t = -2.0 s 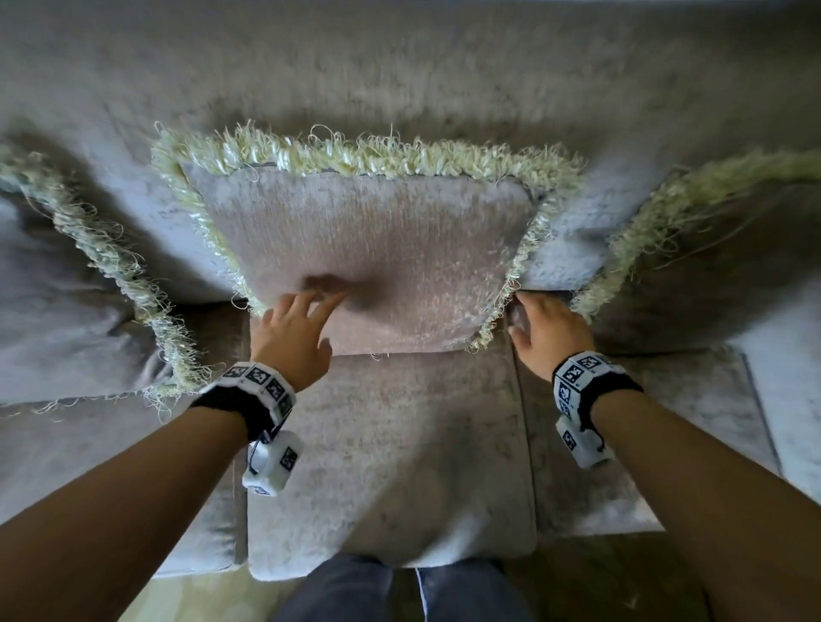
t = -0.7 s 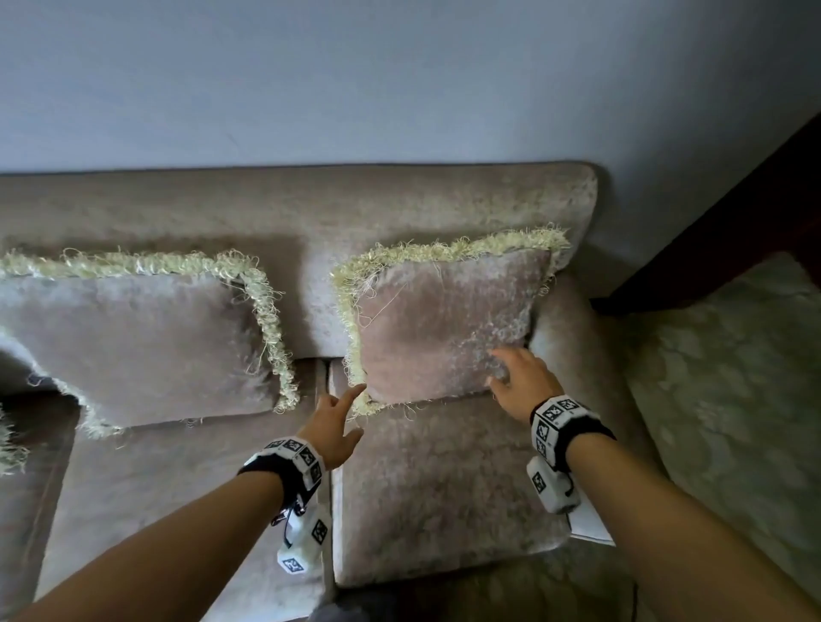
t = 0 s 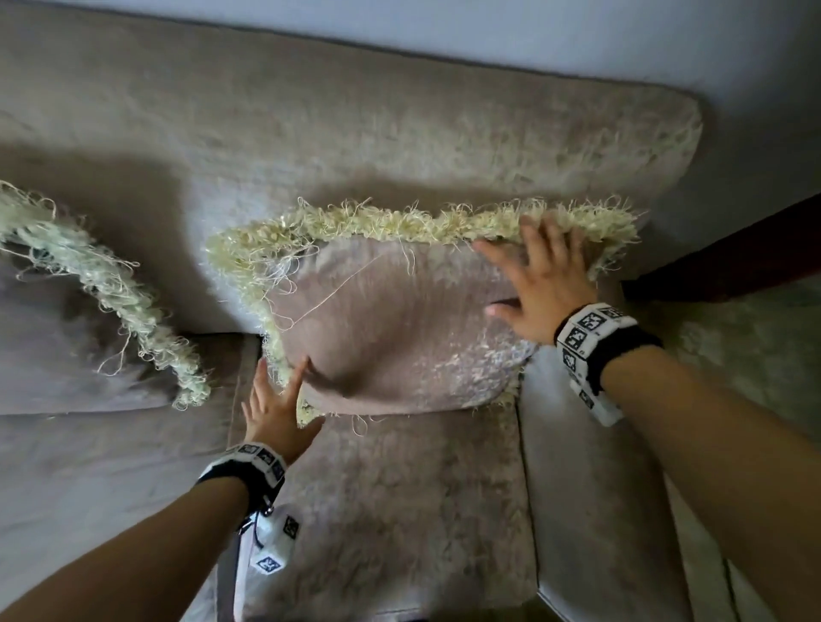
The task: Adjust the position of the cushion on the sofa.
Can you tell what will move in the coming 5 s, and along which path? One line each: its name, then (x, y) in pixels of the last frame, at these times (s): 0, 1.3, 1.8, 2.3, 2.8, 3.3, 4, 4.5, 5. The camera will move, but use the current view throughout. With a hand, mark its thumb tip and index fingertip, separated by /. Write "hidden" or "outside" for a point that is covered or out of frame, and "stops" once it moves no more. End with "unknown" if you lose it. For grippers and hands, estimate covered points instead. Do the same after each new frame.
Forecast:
fringed taupe velvet cushion: (404, 314) (426, 272) (417, 286) (420, 286) (422, 282) (422, 283) (429, 288) (429, 311) (429, 311)
left hand: (327, 418)/(303, 354) (256, 367)/(303, 299) (252, 337)/(303, 278) (313, 331)/(323, 277) (318, 328)/(359, 274) (326, 336)/(337, 280) (295, 337)/(313, 283) (267, 346)/(286, 319) (23, 430)/(61, 385)
right hand: (486, 312)/(483, 237) (561, 329)/(593, 277) (519, 339)/(545, 300) (501, 355)/(530, 295) (521, 326)/(533, 274) (537, 317)/(536, 263) (531, 338)/(552, 295) (600, 379)/(592, 361) (595, 438)/(563, 412)

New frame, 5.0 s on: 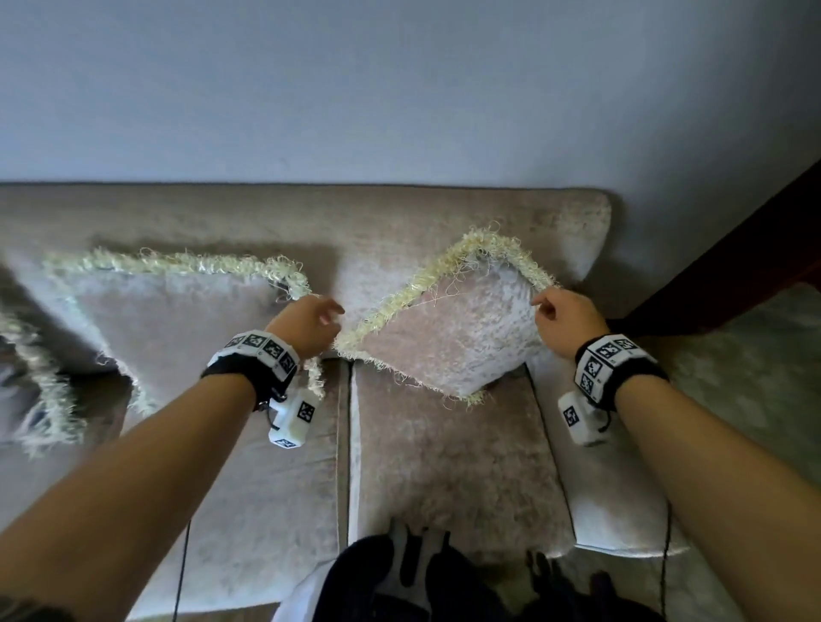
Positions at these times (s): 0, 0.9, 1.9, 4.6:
fringed taupe velvet cushion: (186, 327) (186, 327) (211, 333) (208, 306)
left hand: (340, 325)/(344, 314) (107, 396)/(117, 377) (181, 393)/(156, 365) (129, 330)/(134, 299)
right hand: (542, 311)/(531, 307) (273, 327)/(269, 314) (238, 321)/(256, 288) (290, 345)/(277, 303)

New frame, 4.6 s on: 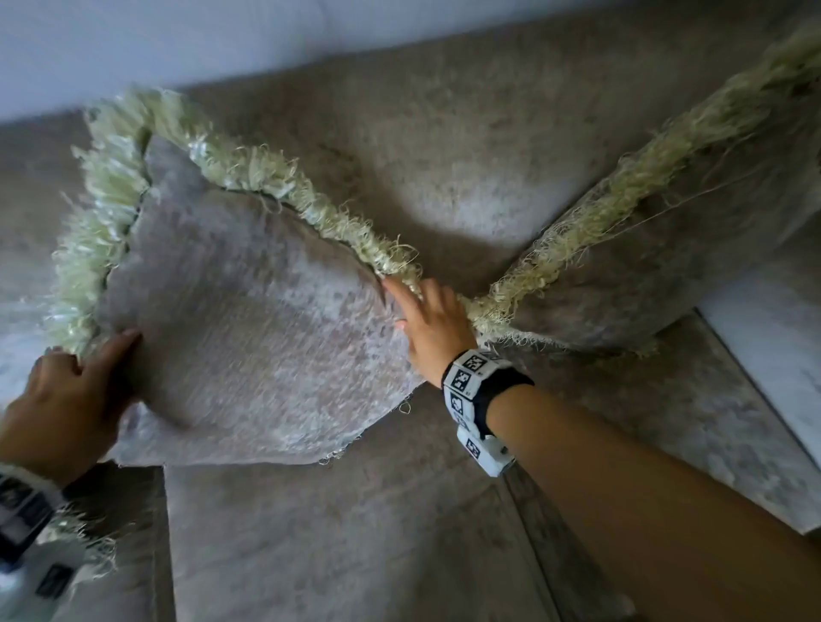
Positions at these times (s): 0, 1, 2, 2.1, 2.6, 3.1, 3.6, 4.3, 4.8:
fringed taupe velvet cushion: (244, 314) (355, 329) stops
fringed taupe velvet cushion: (77, 539) (77, 539) (77, 539) (77, 539) outside outside outside outside outside
left hand: (140, 394)/(127, 339) outside outside outside outside outside outside outside outside
right hand: (419, 348)/(388, 283) (170, 452)/(151, 439) outside outside outside outside outside outside outside

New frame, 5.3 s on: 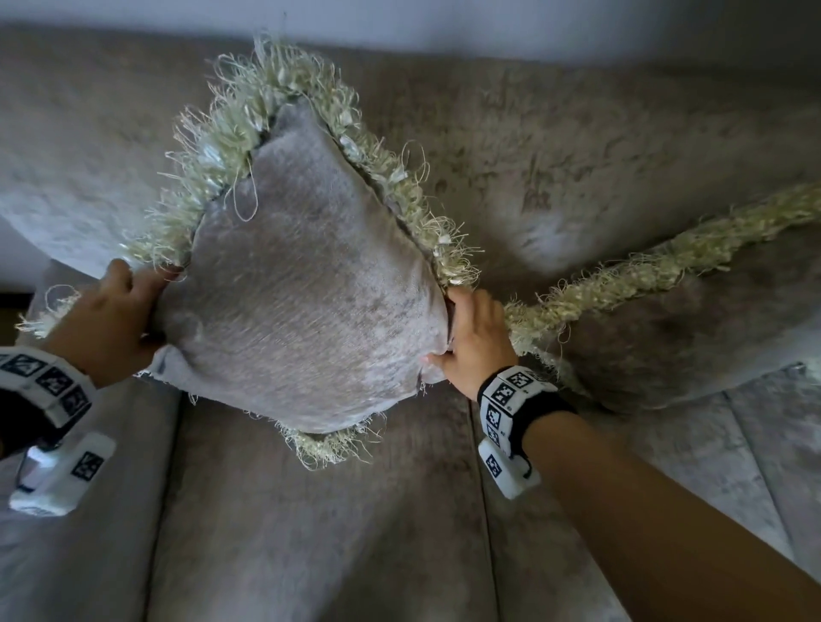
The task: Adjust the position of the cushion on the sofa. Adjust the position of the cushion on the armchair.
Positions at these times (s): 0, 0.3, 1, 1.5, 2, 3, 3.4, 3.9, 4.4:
fringed taupe velvet cushion: (301, 276) (308, 282) (324, 340) (324, 340) (324, 340) hidden hidden hidden hidden
left hand: (154, 356)/(178, 277) (157, 363)/(175, 284) (151, 416)/(153, 351) outside unknown
right hand: (426, 366)/(447, 299) (427, 371)/(456, 302) (533, 391)/(515, 334) (567, 250)/(534, 166) unknown

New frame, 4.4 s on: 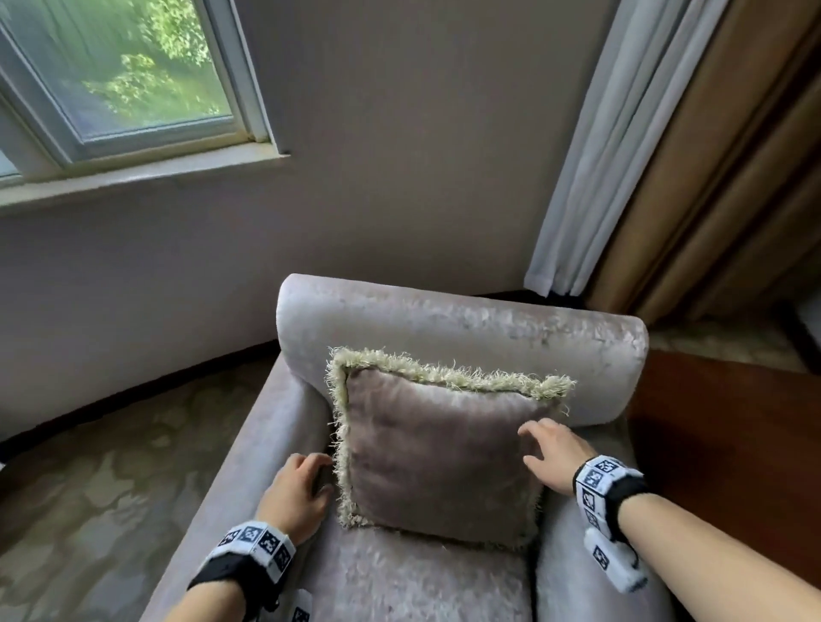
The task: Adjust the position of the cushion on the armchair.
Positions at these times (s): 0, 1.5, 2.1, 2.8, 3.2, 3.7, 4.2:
fringed mauve velvet cushion: (440, 451) (441, 423) (434, 399) stops
left hand: (331, 489)/(331, 466) (376, 471)/(370, 427) (352, 433)/(365, 386) (365, 442)/(358, 385) (357, 431)/(358, 386) (367, 431)/(366, 377) (369, 428)/(364, 381)
right hand: (523, 458)/(518, 433) (529, 452)/(527, 417) (501, 473)/(522, 443) (471, 455)/(503, 420) (483, 455)/(504, 420) (492, 455)/(516, 425) (504, 457)/(508, 425)

